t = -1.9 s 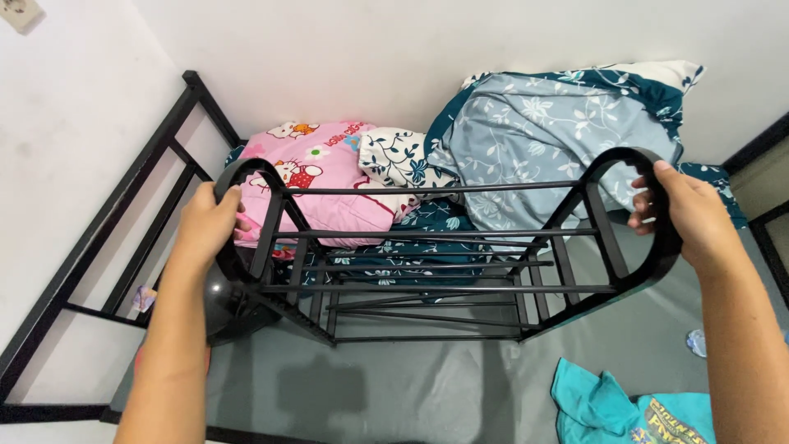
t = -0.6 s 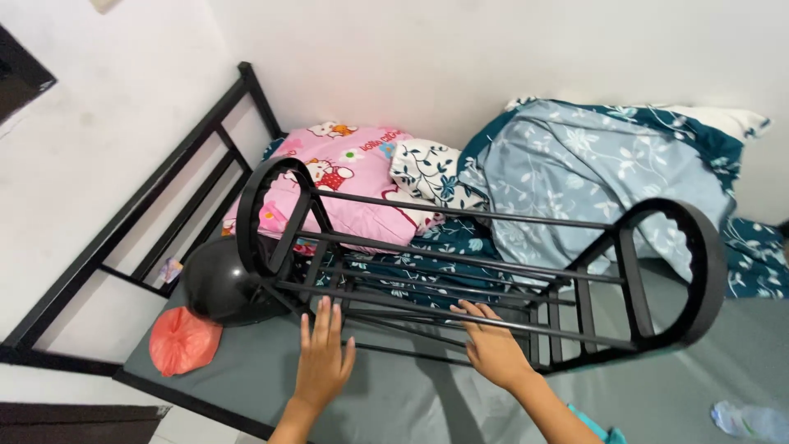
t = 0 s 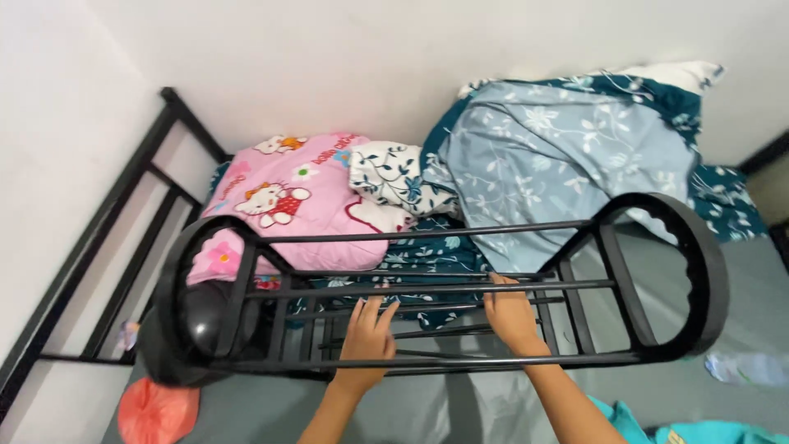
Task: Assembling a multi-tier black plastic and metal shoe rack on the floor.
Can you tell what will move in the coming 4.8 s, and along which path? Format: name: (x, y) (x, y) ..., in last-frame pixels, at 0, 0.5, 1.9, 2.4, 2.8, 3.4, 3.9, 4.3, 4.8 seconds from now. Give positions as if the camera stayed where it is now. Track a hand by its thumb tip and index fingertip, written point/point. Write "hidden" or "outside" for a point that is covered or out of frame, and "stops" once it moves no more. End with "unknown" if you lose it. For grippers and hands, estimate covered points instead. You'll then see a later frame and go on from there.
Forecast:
black multi-tier shoe rack: (432, 298) (386, 310) (416, 307) (420, 312) (421, 313) (424, 315) (417, 311) (413, 308) (406, 307)
thin black metal rod: (413, 274) (398, 250) (415, 244) (412, 249) (412, 252) (407, 259) (403, 261) (402, 264) (393, 263)
left hand: (388, 334)/(393, 302) (484, 285)/(489, 266) (537, 270)/(521, 272) (536, 267)/(521, 263) (535, 267)/(522, 265) (532, 266)/(524, 257) (531, 264)/(521, 256) (530, 264)/(522, 253) (524, 266)/(525, 248)
right hand: (487, 293)/(492, 275) (496, 300)/(504, 274) (543, 265)/(558, 259) (550, 268)/(559, 262) (548, 268)/(555, 259) (547, 266)/(552, 256) (544, 269)/(550, 259) (542, 268)/(549, 257) (546, 274)/(553, 262)

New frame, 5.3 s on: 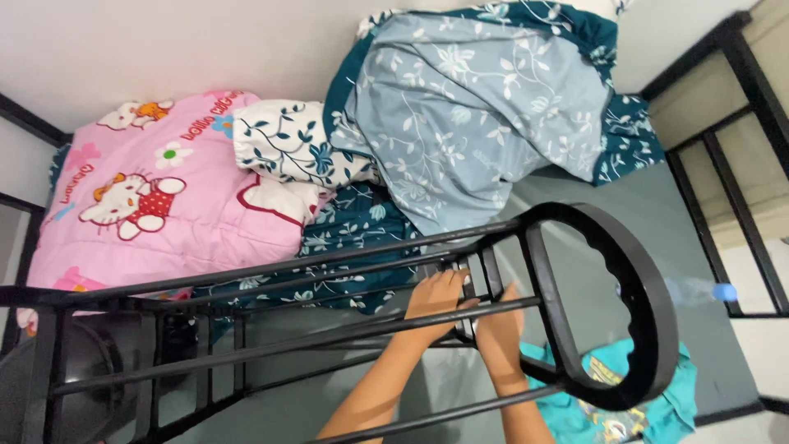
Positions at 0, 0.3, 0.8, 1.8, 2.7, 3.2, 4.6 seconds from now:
black multi-tier shoe rack: (327, 339) (315, 335) (315, 330) (307, 333) (309, 343) (315, 341) (311, 321)
thin black metal rod: (314, 284) (314, 284) (314, 284) (293, 285) (287, 286) (296, 282) (308, 292)
thin black metal rod: hidden (321, 335) (321, 324) hidden hidden hidden (312, 349)
left hand: (472, 298)/(466, 275) (466, 298)/(467, 295) (472, 290)/(465, 286) (449, 269)/(438, 266) (450, 253)/(441, 250) (451, 260)/(445, 249) (348, 345)/(351, 332)
right hand: (493, 304)/(509, 283) (485, 295)/(498, 277) (486, 296)/(497, 278) (477, 286)/(496, 265) (463, 274)/(476, 248) (456, 279)/(481, 251) (440, 373)/(430, 346)

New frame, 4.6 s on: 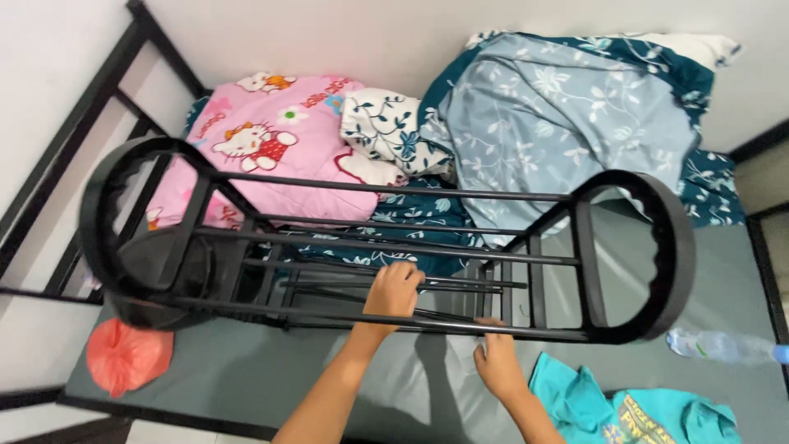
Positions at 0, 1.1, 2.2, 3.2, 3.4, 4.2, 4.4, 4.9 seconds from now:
black multi-tier shoe rack: (388, 259) (385, 280) stops
thin black metal rod: (394, 308) (398, 310) (403, 338) (393, 336) (389, 325) (370, 314) (370, 309) (365, 311)
left hand: (413, 286)/(419, 274) (362, 352)/(362, 346) (323, 323)/(332, 322) (315, 326)/(324, 326) (316, 329)/(323, 327) (315, 320)/(325, 322) (311, 306)/(321, 309) (305, 309)/(308, 310)
right hand: (482, 346)/(479, 319) (475, 342)/(473, 329) (488, 361)/(475, 349) (483, 363)/(472, 358) (463, 342)/(459, 335) (424, 310)/(413, 312) (431, 307)/(417, 311) (395, 322)/(399, 326)

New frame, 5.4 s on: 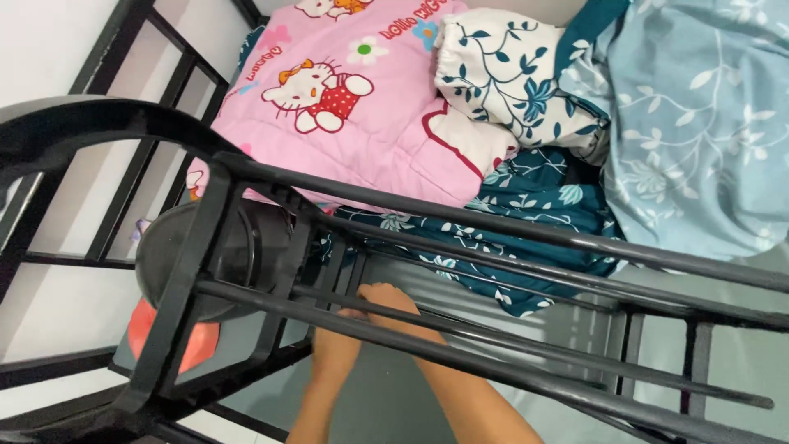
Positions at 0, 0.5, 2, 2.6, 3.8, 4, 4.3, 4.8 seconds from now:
black multi-tier shoe rack: (462, 339) (462, 338) (472, 354) (487, 360) (481, 355) (480, 350) (477, 339) (472, 335)
thin black metal rod: hidden hidden (492, 370) (515, 379) (495, 397) stops
left hand: (363, 318)/(365, 315) (330, 295)/(326, 277) (348, 313)/(325, 289) (380, 359)/(366, 334) (322, 342)/(315, 329) (323, 341)/(314, 328) (320, 337)/(310, 325) (326, 361)/(312, 327)
right hand: (348, 313)/(365, 305) (373, 302)/(350, 283) (365, 317)/(361, 291) (468, 368)/(475, 346) (458, 394)/(461, 390) (461, 396)/(467, 396) (467, 400)/(469, 395) (460, 396)/(462, 391)

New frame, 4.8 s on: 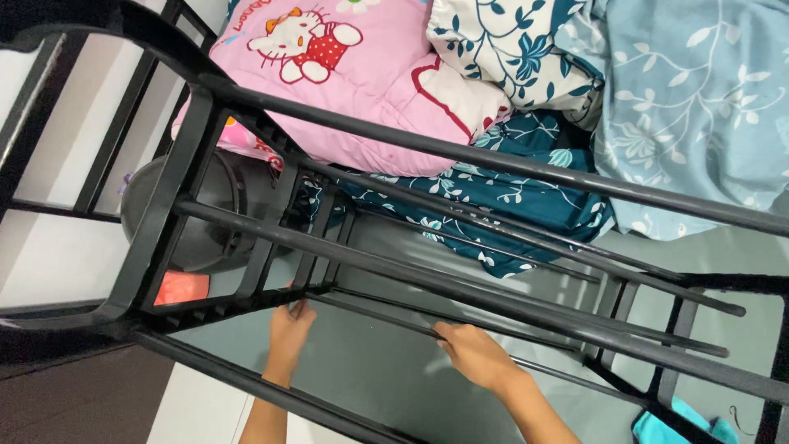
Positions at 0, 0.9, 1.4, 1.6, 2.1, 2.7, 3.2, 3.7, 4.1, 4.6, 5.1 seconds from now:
black multi-tier shoe rack: (450, 284) (461, 284) (487, 288) (495, 285) (506, 304) (506, 304) (521, 397) (541, 397) outside (553, 436) (545, 438)
thin black metal rod: (469, 345) (476, 351) (459, 340) (504, 345) (479, 339) hidden hidden hidden hidden hidden hidden
left hand: (312, 314)/(299, 282) (326, 301)/(312, 283) (395, 316)/(351, 306) (446, 332)/(400, 307) (496, 361)/(470, 322) (428, 363)/(407, 324) (156, 385)/outside (92, 337)/(67, 286) outside (128, 375)/(49, 320) outside
right hand: (438, 342)/(440, 338) (439, 346)/(437, 335) (560, 394)/(540, 354) outside/(584, 402) outside/(617, 414) outside outside outside outside outside outside

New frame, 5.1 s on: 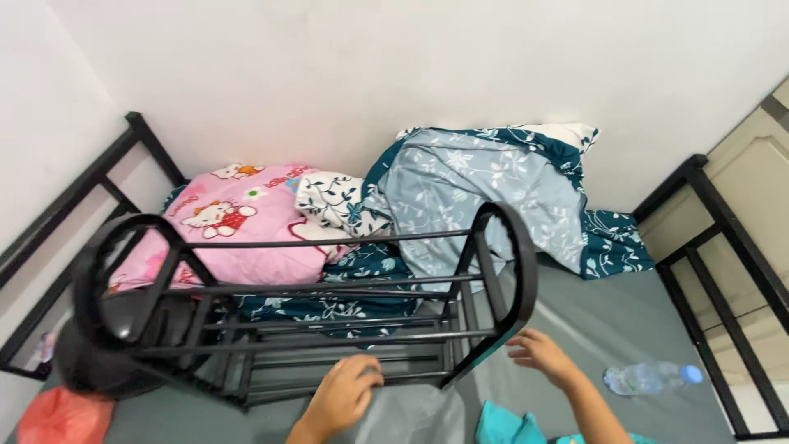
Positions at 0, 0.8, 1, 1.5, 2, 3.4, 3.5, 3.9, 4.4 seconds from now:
black multi-tier shoe rack: (327, 314) (314, 304) (327, 299) (328, 303) (327, 305) (326, 295) (327, 295) stops
thin black metal rod: hidden (324, 286) (330, 284) (326, 280) (330, 280) (329, 266) stops
left hand: (367, 389)/(377, 377) (446, 293)/(438, 293) (449, 285)/(443, 284) (446, 280)/(441, 280) (445, 282)/(440, 280) (452, 320)/(436, 323) (452, 318)/(436, 322) (455, 316)/(442, 321) (443, 311)/(434, 313)
right hand: (518, 339)/(508, 334) (454, 305)/(456, 289) (457, 303)/(455, 285) (456, 309)/(453, 287) (455, 314)/(454, 296) (452, 312)/(453, 305) (455, 312)/(453, 306) (459, 321)/(456, 315) (458, 317)/(452, 310)

